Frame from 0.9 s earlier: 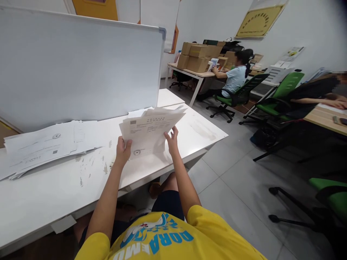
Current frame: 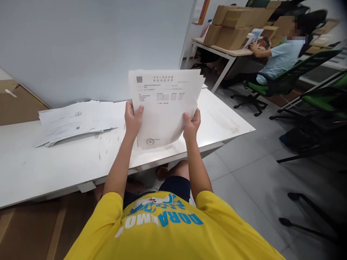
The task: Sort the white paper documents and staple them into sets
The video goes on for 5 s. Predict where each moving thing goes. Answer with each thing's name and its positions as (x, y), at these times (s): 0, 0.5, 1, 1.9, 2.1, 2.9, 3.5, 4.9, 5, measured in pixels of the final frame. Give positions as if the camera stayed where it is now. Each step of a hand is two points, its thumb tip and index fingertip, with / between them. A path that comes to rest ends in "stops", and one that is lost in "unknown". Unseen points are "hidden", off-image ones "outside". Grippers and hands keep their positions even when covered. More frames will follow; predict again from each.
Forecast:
white paper set with QR code and stamp: (164, 107) (162, 118) (165, 119) (178, 150) (179, 150) (178, 152) (177, 153) (87, 122) (79, 119)
left hand: (142, 106)/(138, 101) (143, 118)/(138, 112) (146, 125)/(148, 116) (135, 145)/(139, 140) (135, 146)/(139, 139) (136, 146)/(140, 139) (133, 147)/(142, 140) (141, 151)/(141, 142) (141, 152)/(142, 142)
right hand: (186, 114)/(189, 105) (179, 121)/(183, 110) (176, 142)/(174, 140) (165, 166)/(169, 157) (165, 165)/(169, 156) (163, 166)/(165, 157) (161, 167)/(163, 160) unknown

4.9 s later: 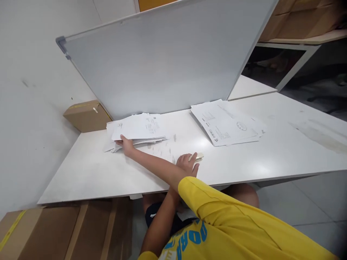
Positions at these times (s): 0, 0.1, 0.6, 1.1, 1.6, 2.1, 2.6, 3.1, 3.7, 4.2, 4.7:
white paper set with logo and oval stamp: (227, 122) (227, 122) (227, 122) (229, 116) (231, 120) (233, 157) (248, 122) (235, 123) (252, 184) (272, 156) (241, 167)
left hand: (198, 165)/(198, 153) (199, 165)/(198, 154) (196, 161)/(198, 151) (193, 158)/(194, 149) (194, 158)/(195, 150) (229, 157)/(222, 152) (239, 147)/(227, 140) (234, 136)/(218, 123) (250, 155)/(243, 146) (200, 146)/(196, 137) (194, 156)/(201, 149)

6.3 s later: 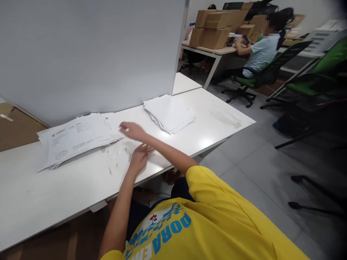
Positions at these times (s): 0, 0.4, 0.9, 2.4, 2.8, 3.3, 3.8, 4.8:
blank white paper set: (170, 113) (170, 113) (174, 111) (174, 124) (178, 119) (172, 121) (162, 129) (182, 144)
left hand: (147, 153)/(152, 147) (148, 152)/(153, 146) (151, 154)/(155, 147) (159, 131)/(145, 123) (167, 131)/(142, 113) (163, 138)/(138, 120) (152, 144)/(139, 134) unknown

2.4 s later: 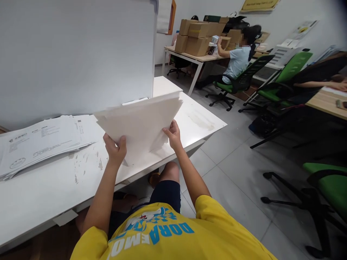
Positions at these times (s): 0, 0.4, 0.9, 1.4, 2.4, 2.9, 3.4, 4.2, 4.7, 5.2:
blank white paper set: (142, 130) (144, 125) (139, 127) (128, 135) (149, 150) (156, 148) (153, 149) stops
left hand: (124, 137)/(110, 129) (129, 137)/(100, 120) (127, 144)/(102, 126) (117, 151)/(109, 140) unknown
right hand: (164, 128)/(165, 117) (162, 127)/(163, 119) (164, 130)/(167, 122) (161, 143)/(163, 136) (157, 169)/(159, 172) (155, 158)/(156, 162) (154, 159)/(155, 165) stops

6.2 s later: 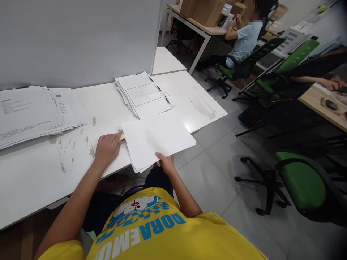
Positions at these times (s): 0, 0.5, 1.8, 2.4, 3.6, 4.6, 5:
blank white paper set: (156, 142) (157, 141) hidden outside stops
white paper set with black border: (143, 94) (143, 94) (143, 94) (143, 94) (148, 123) (149, 114) (141, 108)
cream stapler: (119, 138) (120, 139) (115, 151) (111, 145) stops
left hand: (119, 142)/(123, 132) (121, 143)/(127, 134) (120, 147)/(120, 135) (107, 141)/(100, 130) (140, 126)/(138, 122) (123, 106)/(105, 90) (114, 93)/(100, 75)

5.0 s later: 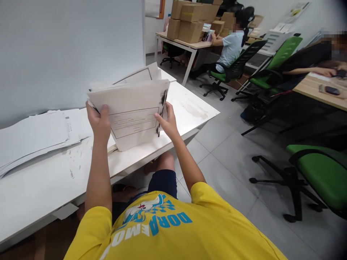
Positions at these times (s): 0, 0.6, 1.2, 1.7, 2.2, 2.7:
white paper set with black border: (132, 116) (129, 115) (123, 118) (142, 135) (155, 152) (155, 148)
left hand: (107, 106)/(98, 95) (107, 117)/(91, 104) (112, 128)/(100, 119) (123, 125)/(122, 119) (147, 136)/(147, 120) (117, 147)/(118, 139)
right hand: (156, 113)/(162, 100) (153, 120)/(155, 114) (150, 126)/(150, 119) (160, 148)/(155, 141) (160, 165)/(160, 155) (157, 159)/(157, 151)

